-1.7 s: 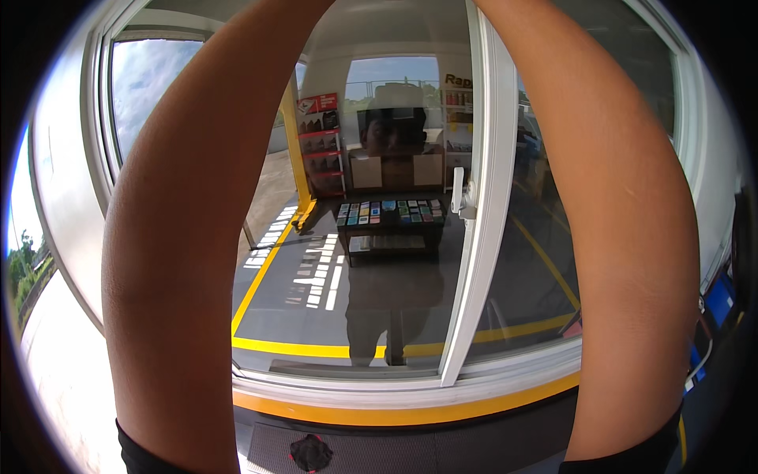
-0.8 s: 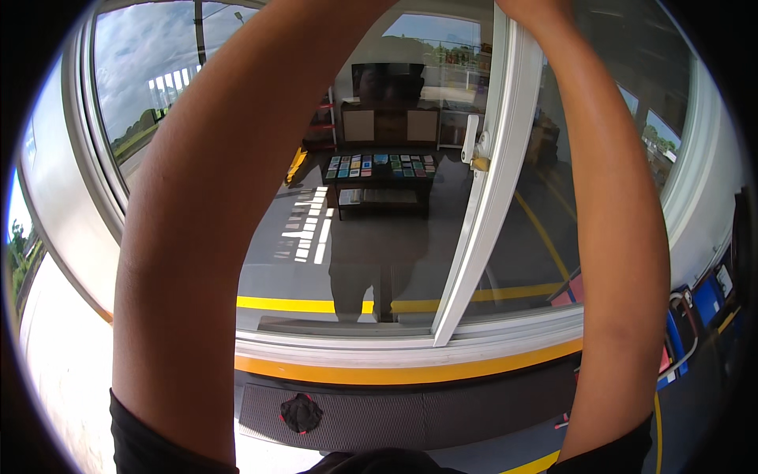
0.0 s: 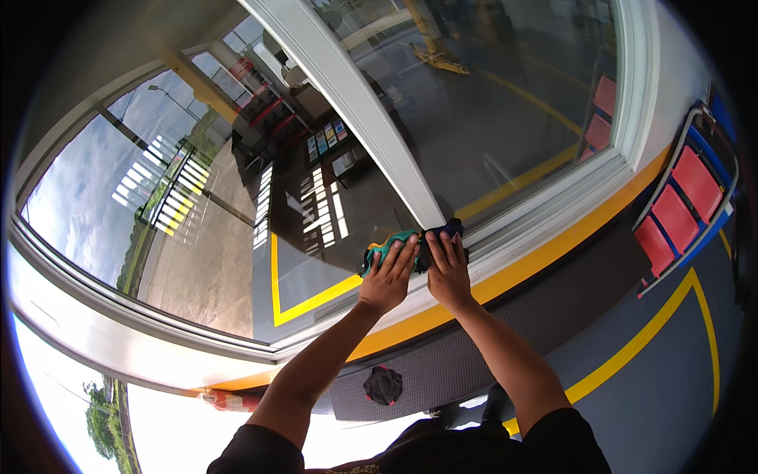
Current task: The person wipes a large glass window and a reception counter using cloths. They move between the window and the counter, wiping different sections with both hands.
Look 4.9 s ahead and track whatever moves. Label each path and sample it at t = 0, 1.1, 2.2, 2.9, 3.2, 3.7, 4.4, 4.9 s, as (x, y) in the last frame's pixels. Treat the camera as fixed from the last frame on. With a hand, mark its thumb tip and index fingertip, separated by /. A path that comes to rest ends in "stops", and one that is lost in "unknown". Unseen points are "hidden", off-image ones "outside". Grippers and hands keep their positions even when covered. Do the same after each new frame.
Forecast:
teal and orange cloth: (388, 249) (283, 328) (310, 272) (303, 263) (390, 202) (240, 284) (216, 308) (355, 191)
dark blue cloth: (444, 243) (388, 283) (329, 309) (332, 292) (410, 245) (289, 296) (266, 306) (383, 234)
left hand: (403, 268)/(415, 244) (286, 344)/(296, 331) (312, 296)/(327, 281) (309, 286)/(321, 266) (392, 236)/(413, 211) (251, 306)/(252, 291) (227, 313)/(227, 308) (360, 206)/(366, 202)
right hand: (430, 262)/(425, 248) (383, 279)/(411, 268) (298, 311)/(327, 300) (313, 299)/(330, 272) (395, 237)/(419, 227) (276, 298)/(280, 291) (249, 311)/(248, 314) (406, 213)/(386, 212)

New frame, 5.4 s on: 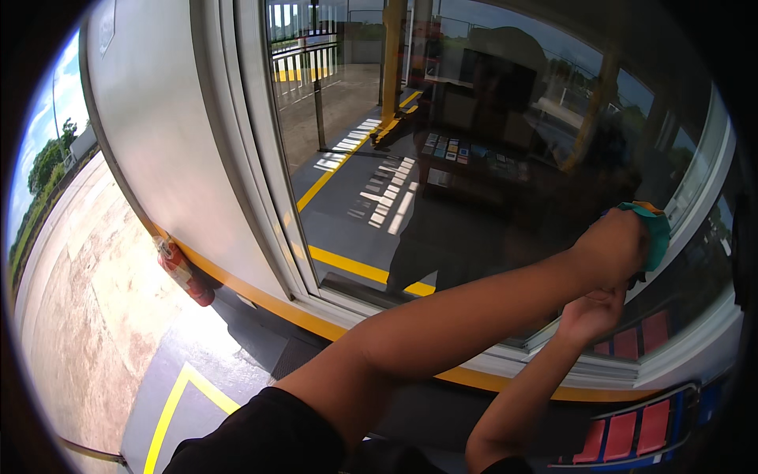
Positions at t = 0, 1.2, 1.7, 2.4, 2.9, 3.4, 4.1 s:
teal and orange cloth: (646, 233) (643, 171) (652, 48) outside hidden hidden hidden
dark blue cloth: hidden (588, 236) (643, 127) outside (693, 160) (586, 3) outside
left hand: (634, 248)/(630, 254) (646, 160)/(639, 181) (654, 49)/(660, 76) outside unknown
right hand: (618, 288)/(612, 272) (636, 246)/(626, 222) (680, 147)/(666, 121) outside (728, 169)/(717, 143) outside unknown

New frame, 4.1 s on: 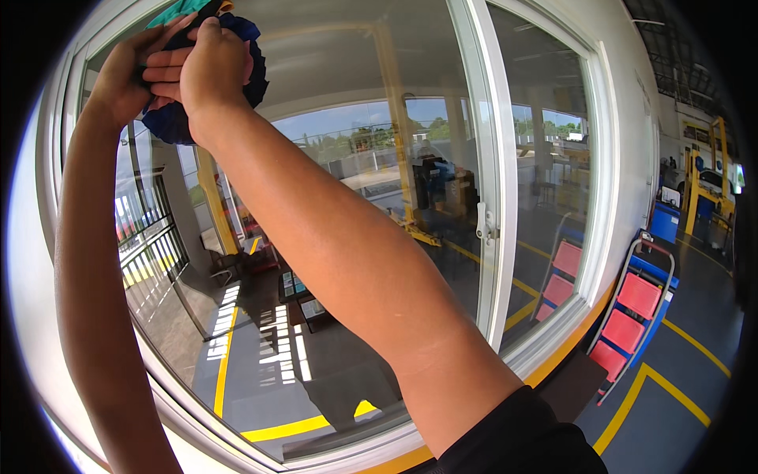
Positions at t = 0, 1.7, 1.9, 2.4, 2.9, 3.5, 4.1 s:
teal and orange cloth: (180, 14) (125, 109) (111, 129) (265, 13) (244, 30) (257, 30) (181, 50)
dark blue cloth: (207, 77) (162, 74) (156, 102) (330, 11) (340, 3) outside outside
left hand: (162, 26)/(188, 17) (79, 90)/(95, 67) (79, 116)/(95, 89) outside outside outside (184, 17)/outside
right hand: (219, 19)/(187, 36) (111, 48)/(109, 64) (115, 66)/(115, 85) outside outside outside outside

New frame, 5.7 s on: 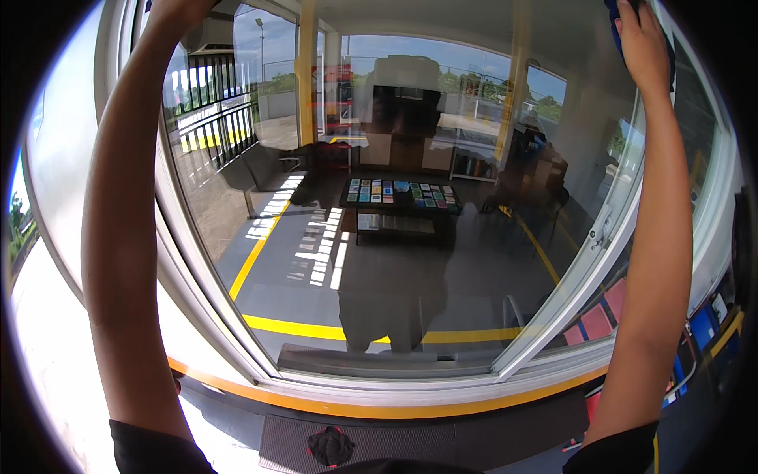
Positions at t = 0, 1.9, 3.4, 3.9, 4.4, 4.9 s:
teal and orange cloth: hidden outside (232, 256) (279, 321) (298, 331) (312, 369)
dark blue cloth: (637, 41) hidden (541, 276) (501, 324) (452, 361) (428, 367)

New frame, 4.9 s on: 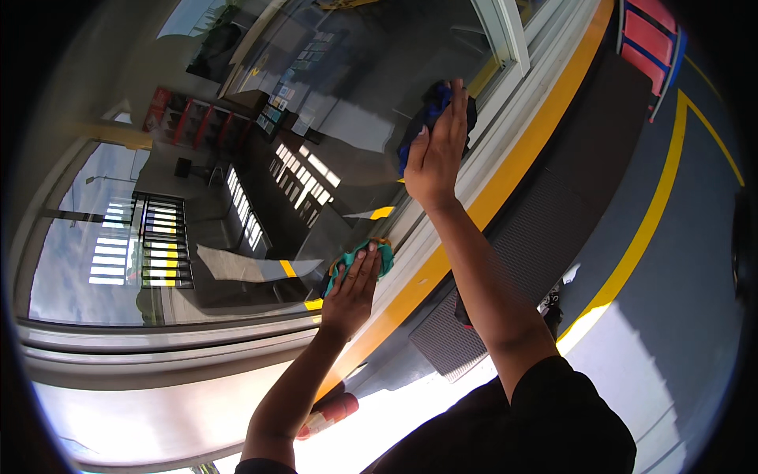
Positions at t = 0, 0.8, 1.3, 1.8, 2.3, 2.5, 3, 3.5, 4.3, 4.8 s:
teal and orange cloth: (360, 264) (292, 288) (451, 34) (246, 314) outside outside (77, 275) hidden hidden hidden
dark blue cloth: (436, 124) (369, 232) (490, 77) (312, 307) (410, 29) outside (192, 284) (139, 273) (58, 250) hidden
left hand: (362, 283)/(373, 256) (302, 309)/(313, 278) (464, 71)/(479, 32) (259, 329)/(270, 300) outside unknown
right hand: (425, 125)/(450, 87) (347, 238)/(385, 207) (494, 63)/(513, 57) (285, 330)/(283, 303) (376, 15)/outside outside (182, 328)/(161, 309) outside (70, 316)/(43, 289) unknown

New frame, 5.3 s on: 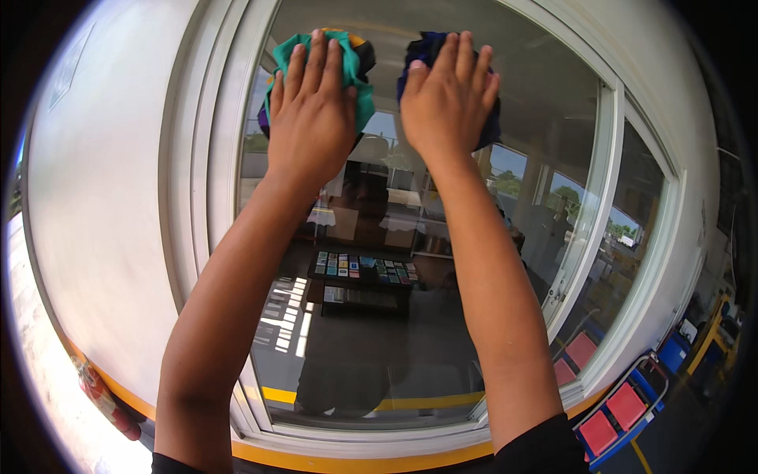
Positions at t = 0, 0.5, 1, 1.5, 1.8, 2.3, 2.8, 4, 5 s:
teal and orange cloth: (320, 85) (290, 2) outside (236, 304) (256, 404) outside outside outside hidden
dark blue cloth: (448, 85) (483, 15) (610, 72) (552, 327) (505, 408) (467, 446) (325, 432) outside hidden
left hand: (347, 88)/(333, 43) outside outside (259, 315)/(234, 281) (263, 405)/(240, 385) outside outside outside unknown
right hand: (421, 63)/(457, 36) (488, 3)/outside (610, 67)/(618, 65) (555, 315)/(578, 294) (503, 404)/(521, 396) (470, 439)/(473, 437) (317, 426)/(333, 422) outside unknown

